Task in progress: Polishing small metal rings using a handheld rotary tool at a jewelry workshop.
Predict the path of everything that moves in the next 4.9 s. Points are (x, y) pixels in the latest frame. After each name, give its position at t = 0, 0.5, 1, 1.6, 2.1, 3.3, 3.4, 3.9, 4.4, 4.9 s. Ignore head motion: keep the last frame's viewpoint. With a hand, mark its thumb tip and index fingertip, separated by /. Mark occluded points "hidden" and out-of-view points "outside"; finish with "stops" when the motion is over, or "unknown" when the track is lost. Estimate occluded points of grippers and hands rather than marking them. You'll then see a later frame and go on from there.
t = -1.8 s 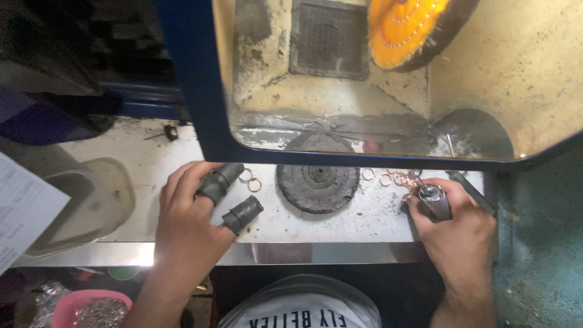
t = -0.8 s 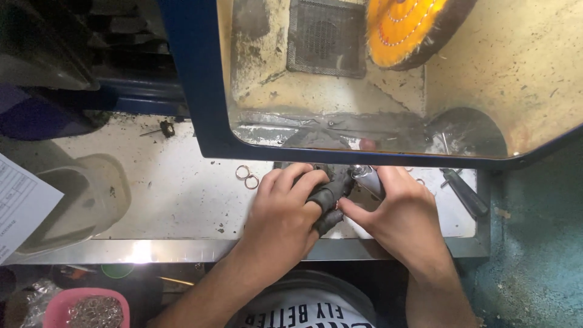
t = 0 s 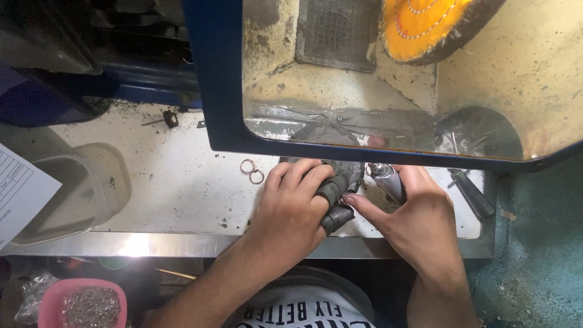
gray handheld rotary tool: (387, 180) (385, 183) (442, 188) (417, 207) (383, 205) stops
left hand: (319, 216)/(320, 206) (321, 222)/(329, 198) (318, 220)/(324, 200) (319, 214)/(324, 199) (314, 213)/(319, 208) (340, 212)/(322, 208) (338, 210)/(321, 208) (331, 210)/(322, 207) (335, 211)/(323, 207) (329, 209)/(320, 209)
right hand: (351, 198)/(381, 163) (359, 196)/(389, 168) (422, 184)/(450, 174) (403, 214)/(420, 193) (362, 215)/(380, 194) (361, 212)/(376, 192) stops

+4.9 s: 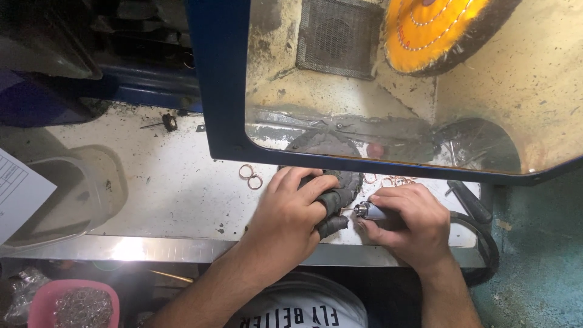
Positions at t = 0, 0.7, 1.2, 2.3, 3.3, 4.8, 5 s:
gray handheld rotary tool: (378, 212) (379, 211) (378, 212) (427, 214) (477, 212) (386, 194) (372, 190)
small rose-gold ring: (341, 210) (341, 210) (342, 211) (301, 203) (255, 181) stops
left hand: (328, 217)/(319, 217) (332, 219)/(320, 216) (318, 217)/(318, 218) (309, 220)/(291, 189) (248, 202)/(236, 174) (261, 213)/(248, 184) (261, 213)/(247, 185)
right hand: (355, 220)/(374, 202) (357, 219)/(374, 201) (357, 220)/(373, 201) (410, 199)/(434, 200) (449, 203)/(480, 191) (370, 202)/(373, 175) (348, 203)/(363, 174)

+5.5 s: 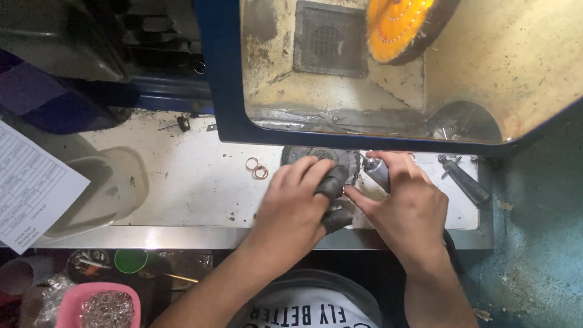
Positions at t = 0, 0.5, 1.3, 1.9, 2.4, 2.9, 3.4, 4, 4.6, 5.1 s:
gray handheld rotary tool: (379, 172) (392, 177) (430, 181) (425, 176) (393, 203) (376, 197) stops
left hand: (327, 221)/(326, 193) (317, 212)/(323, 200) (323, 209)/(326, 197) (328, 209)/(325, 191) (341, 204)/(324, 199) (326, 203)/(323, 201) (324, 203)/(323, 202) (330, 206)/(323, 201) (328, 203)/(321, 201) (320, 201)/(321, 201)
right hand: (348, 186)/(374, 156) (350, 194)/(379, 162) (410, 177)/(437, 167) (403, 176)/(429, 166) (370, 206)/(391, 188) (356, 203)/(372, 186) stops

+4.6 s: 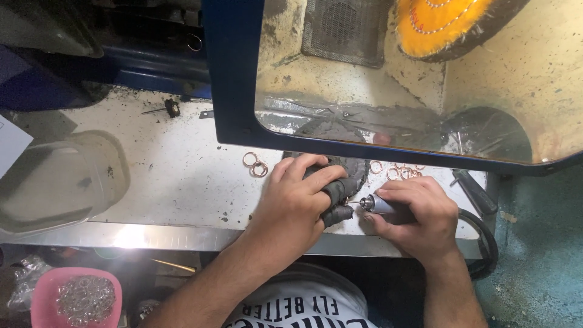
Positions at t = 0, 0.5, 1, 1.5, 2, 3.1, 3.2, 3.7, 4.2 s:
gray handheld rotary tool: (383, 205) (383, 205) (383, 204) (382, 203) (435, 206) (470, 211) (475, 209) (457, 194) (364, 191)
small rose-gold ring: (346, 201) (347, 202) (346, 201) (346, 202) hidden (270, 164) stops
small rose-gold ring: hidden hidden hidden hidden hidden hidden hidden (426, 189) (341, 199)
left hand: (333, 210)/(327, 208) (324, 207)/(326, 208) (322, 211)/(329, 208) (320, 209)/(328, 207) (342, 215)/(326, 210) (283, 222)/(264, 180) (312, 247)/(302, 202) (336, 244)/(325, 228) (331, 228)/(326, 191)
right hand: (361, 214)/(380, 195) (361, 213)/(381, 195) (360, 211)/(382, 193) (361, 211)/(381, 194) (414, 192)/(440, 193) (447, 201)/(478, 194) (448, 197)/(481, 187) (432, 191)/(450, 178) (349, 203)/(357, 171)

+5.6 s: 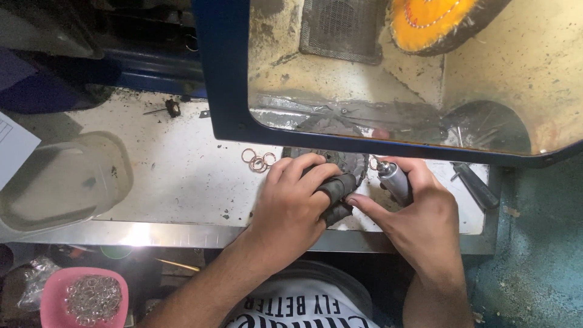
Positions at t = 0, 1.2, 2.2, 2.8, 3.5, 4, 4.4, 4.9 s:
left hand: (318, 205)/(327, 201) (314, 206)/(321, 203) (315, 207)/(322, 201) (314, 205)/(321, 202) (335, 212)/(339, 185) (334, 204)/(338, 197) (321, 212)/(324, 193) (322, 204)/(324, 203)
right hand: (351, 200)/(384, 166) (350, 199)/(387, 163) (356, 196)/(387, 165) (355, 190)/(385, 163) (352, 190)/(389, 165) (362, 194)/(392, 165) (348, 196)/(387, 166) (358, 196)/(390, 165)

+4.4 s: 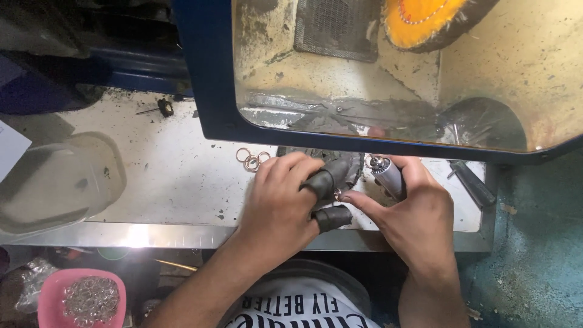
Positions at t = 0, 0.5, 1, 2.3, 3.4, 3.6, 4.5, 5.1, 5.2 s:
gray handheld rotary tool: (387, 176) (398, 181) (395, 181) (395, 173) (392, 201) (380, 192) (367, 190) (398, 191) (393, 192)
small rose-gold ring: (338, 195) (338, 198) (341, 195) (340, 192) (357, 195) (349, 189) (343, 193) (340, 196) (340, 196)
left hand: (317, 211)/(320, 192) (317, 203)/(319, 202) (306, 204)/(316, 198) (307, 207)/(316, 197) (312, 205)/(314, 171) (317, 201)/(319, 173) (309, 211)/(316, 200) (312, 203)/(315, 200) (309, 207)/(316, 201)
right hand: (344, 195)/(383, 164) (353, 195)/(386, 163) (348, 195)/(382, 163) (348, 190)/(394, 177) (360, 203)/(382, 185) (353, 196)/(375, 173) (341, 198)/(365, 173) (369, 189)/(397, 171) (360, 196)/(391, 170)

